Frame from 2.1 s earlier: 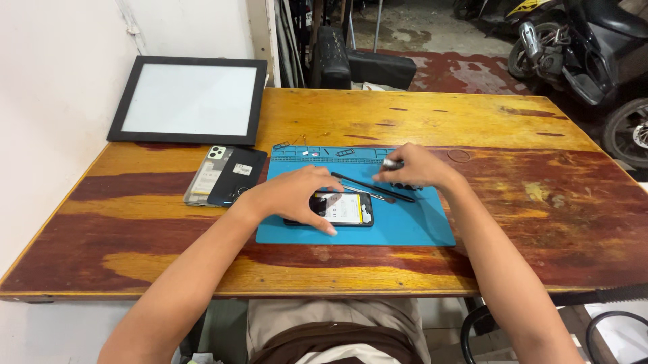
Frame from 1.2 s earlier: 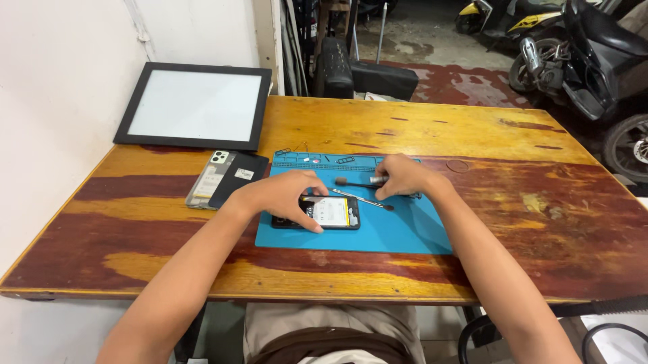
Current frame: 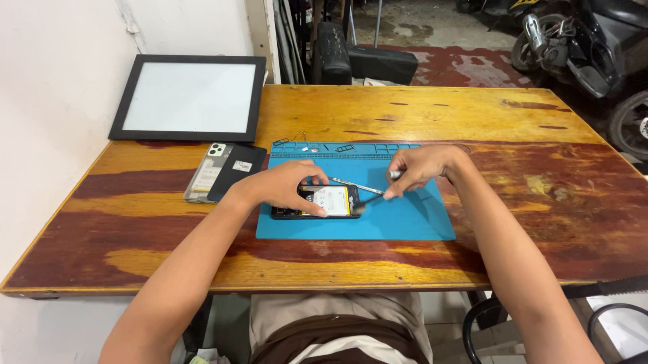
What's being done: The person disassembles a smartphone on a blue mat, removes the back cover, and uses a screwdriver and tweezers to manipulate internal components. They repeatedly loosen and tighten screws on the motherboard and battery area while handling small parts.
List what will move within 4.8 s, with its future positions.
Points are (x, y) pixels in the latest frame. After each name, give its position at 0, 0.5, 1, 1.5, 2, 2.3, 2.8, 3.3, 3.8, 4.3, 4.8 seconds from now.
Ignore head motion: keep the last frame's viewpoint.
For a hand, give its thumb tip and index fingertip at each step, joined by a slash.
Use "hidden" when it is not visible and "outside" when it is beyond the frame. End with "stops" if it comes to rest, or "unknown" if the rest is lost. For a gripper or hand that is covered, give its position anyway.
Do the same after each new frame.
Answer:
silver precision screwdriver: (395, 175) (395, 166) (392, 174) (383, 166) (378, 166) (358, 168) (369, 163) (372, 166) (350, 174) (327, 183) (336, 187)
black cleaning brush: (379, 198) (378, 184) (378, 194) (367, 180) (360, 180) (343, 177) (343, 177) (348, 177) (328, 186) (304, 188) (311, 198)
left hand: (321, 217)/(324, 187) (321, 218)/(323, 185) (320, 219)/(323, 186) (320, 219)/(323, 186) (327, 204)/(331, 179) (334, 183)/(334, 176) (331, 187)/(330, 174) (297, 169)/(279, 171) (287, 168)/(267, 190) (285, 163)/(273, 185) (290, 169)/(267, 187)
right hand: (386, 196)/(404, 195) (382, 191)/(409, 174) (383, 199)/(408, 180) (368, 186)/(396, 180) (362, 186)/(386, 182) (351, 191)/(362, 176) (361, 180)/(355, 175) (364, 181)/(357, 176) (344, 186)/(340, 179) (316, 193)/(308, 188) (324, 200)/(319, 195)

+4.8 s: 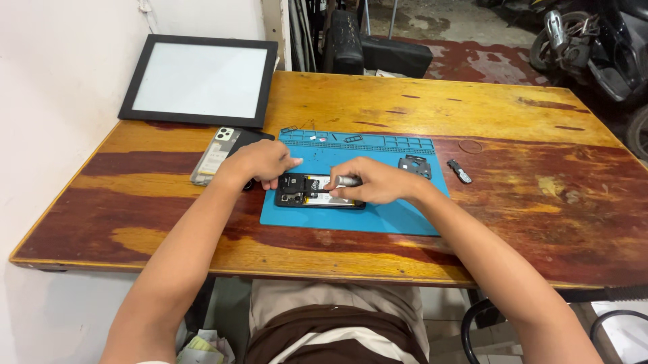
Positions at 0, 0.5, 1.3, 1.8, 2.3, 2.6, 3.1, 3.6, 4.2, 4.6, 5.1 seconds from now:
silver precision screwdriver: (347, 181) (349, 175) (350, 175) (340, 183) (347, 174) (368, 161) (400, 154) (410, 138) (410, 130) (375, 123) (367, 133)
black cleaning brush: (322, 191) (324, 184) (320, 185) (312, 192) (320, 180) (348, 170) (381, 170) (396, 150) (397, 156) stops
left hand: (301, 161)/(277, 178) (302, 170)/(279, 180) (301, 169)/(279, 179) (301, 170)/(279, 180) (300, 165)/(280, 178) (300, 167)/(279, 177) (302, 167)/(280, 178) (304, 176)/(290, 169) (315, 159)/(310, 160) (321, 133)/(324, 145) (324, 136)/(326, 149)
right hand: (335, 194)/(330, 189) (338, 189)/(334, 186) (338, 194)/(335, 191) (327, 196)/(323, 190) (337, 186)/(335, 181) (353, 182)/(352, 178) (391, 181)/(393, 179) (396, 148)/(401, 153) (400, 137)/(405, 133) (373, 125)/(370, 119) (361, 135)/(358, 129)

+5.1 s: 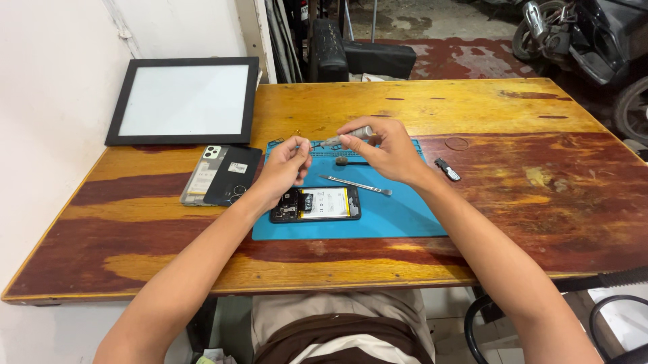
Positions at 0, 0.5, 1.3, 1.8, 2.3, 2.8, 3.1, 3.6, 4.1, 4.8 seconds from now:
silver precision screwdriver: (349, 136) (347, 138) (349, 138) (351, 133) (323, 159) (309, 172) (307, 174) (307, 174) (321, 156) (343, 130)
left hand: (309, 143)/(312, 155) (308, 143)/(312, 154) (309, 144)/(314, 155) (316, 146)/(317, 155) (297, 157)/(299, 202) (293, 159)/(290, 211) (293, 155)/(289, 209) (292, 156)/(291, 206) (296, 200)/(297, 196) (301, 147)/(297, 163)
right hand: (343, 139)/(340, 134) (342, 141)/(339, 135) (342, 141)/(340, 134) (346, 133)/(348, 127) (321, 160)/(331, 128) (306, 174)/(313, 147) (305, 177)/(311, 150) (305, 177)/(310, 151) (318, 158)/(330, 132) (344, 129)/(364, 108)

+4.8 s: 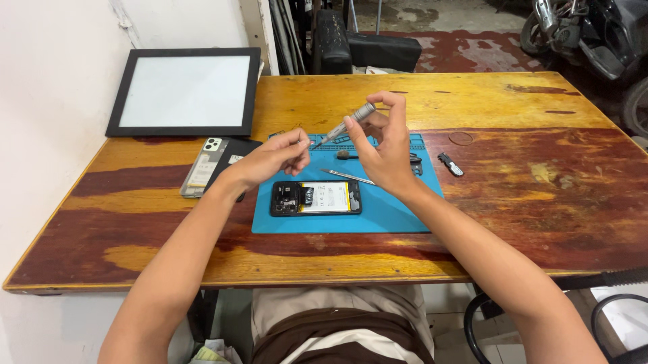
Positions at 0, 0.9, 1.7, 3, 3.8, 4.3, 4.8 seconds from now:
left hand: (305, 140)/(301, 156) (301, 167)/(301, 164) (308, 178)/(305, 175) (305, 129)/(307, 143) (306, 130)/(309, 145) (306, 130)/(310, 147) (311, 136)/(314, 148)
right hand: (348, 122)/(369, 101) (345, 126)/(365, 106) (347, 126)/(366, 106) (343, 128)/(362, 117) (343, 129)/(360, 118) (342, 130)/(359, 119) (344, 128)/(364, 111)

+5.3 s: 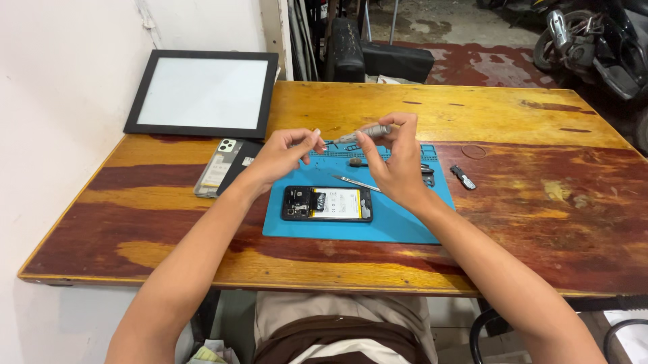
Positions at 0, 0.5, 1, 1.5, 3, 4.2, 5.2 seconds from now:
silver precision screwdriver: (363, 134) (362, 133) (330, 166) (318, 179) (318, 183) (339, 123) (341, 123)
left hand: (319, 135)/(324, 151) (325, 152)/(326, 156) (304, 168)/(301, 202) (310, 179)/(302, 210) (311, 158)/(303, 161) (309, 128)/(314, 150) (311, 126)/(316, 150)
right hand: (361, 136)/(384, 123) (361, 136)/(386, 120) (330, 165)/(344, 150) (317, 180)/(325, 158) (319, 195)/(323, 169) (338, 123)/(360, 111) (338, 124)/(360, 113)

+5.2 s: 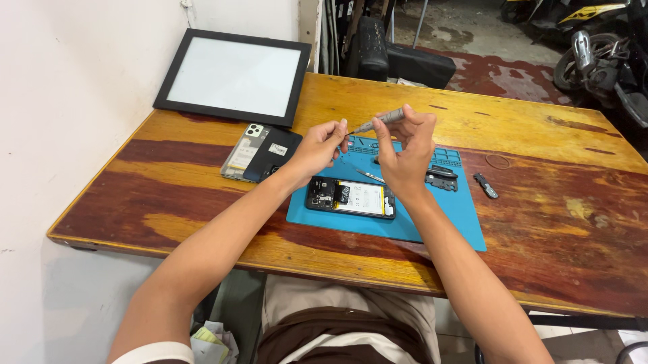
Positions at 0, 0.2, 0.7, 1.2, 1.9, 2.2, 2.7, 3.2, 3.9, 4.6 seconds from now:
silver precision screwdriver: (380, 120) (380, 121) (381, 121) (344, 150) (325, 176) (323, 173) (318, 176) (317, 176) (322, 171) (388, 116)
left hand: (346, 121)/(347, 145) (346, 121)/(348, 144) (346, 120)/(348, 141) (334, 144)/(318, 190) (333, 150)/(314, 204) (309, 112)/(309, 174) (322, 155)/(328, 147) (306, 143)/(311, 135) (341, 153)/(336, 158) (348, 137)/(341, 145)
right hand: (377, 121)/(401, 112) (378, 121)/(402, 113) (377, 120)/(401, 113) (343, 150)/(357, 132) (325, 169)/(334, 150) (326, 171)/(329, 155) (337, 166)/(323, 162) (332, 168)/(321, 164) (325, 172)/(328, 148) (389, 115)/(407, 99)

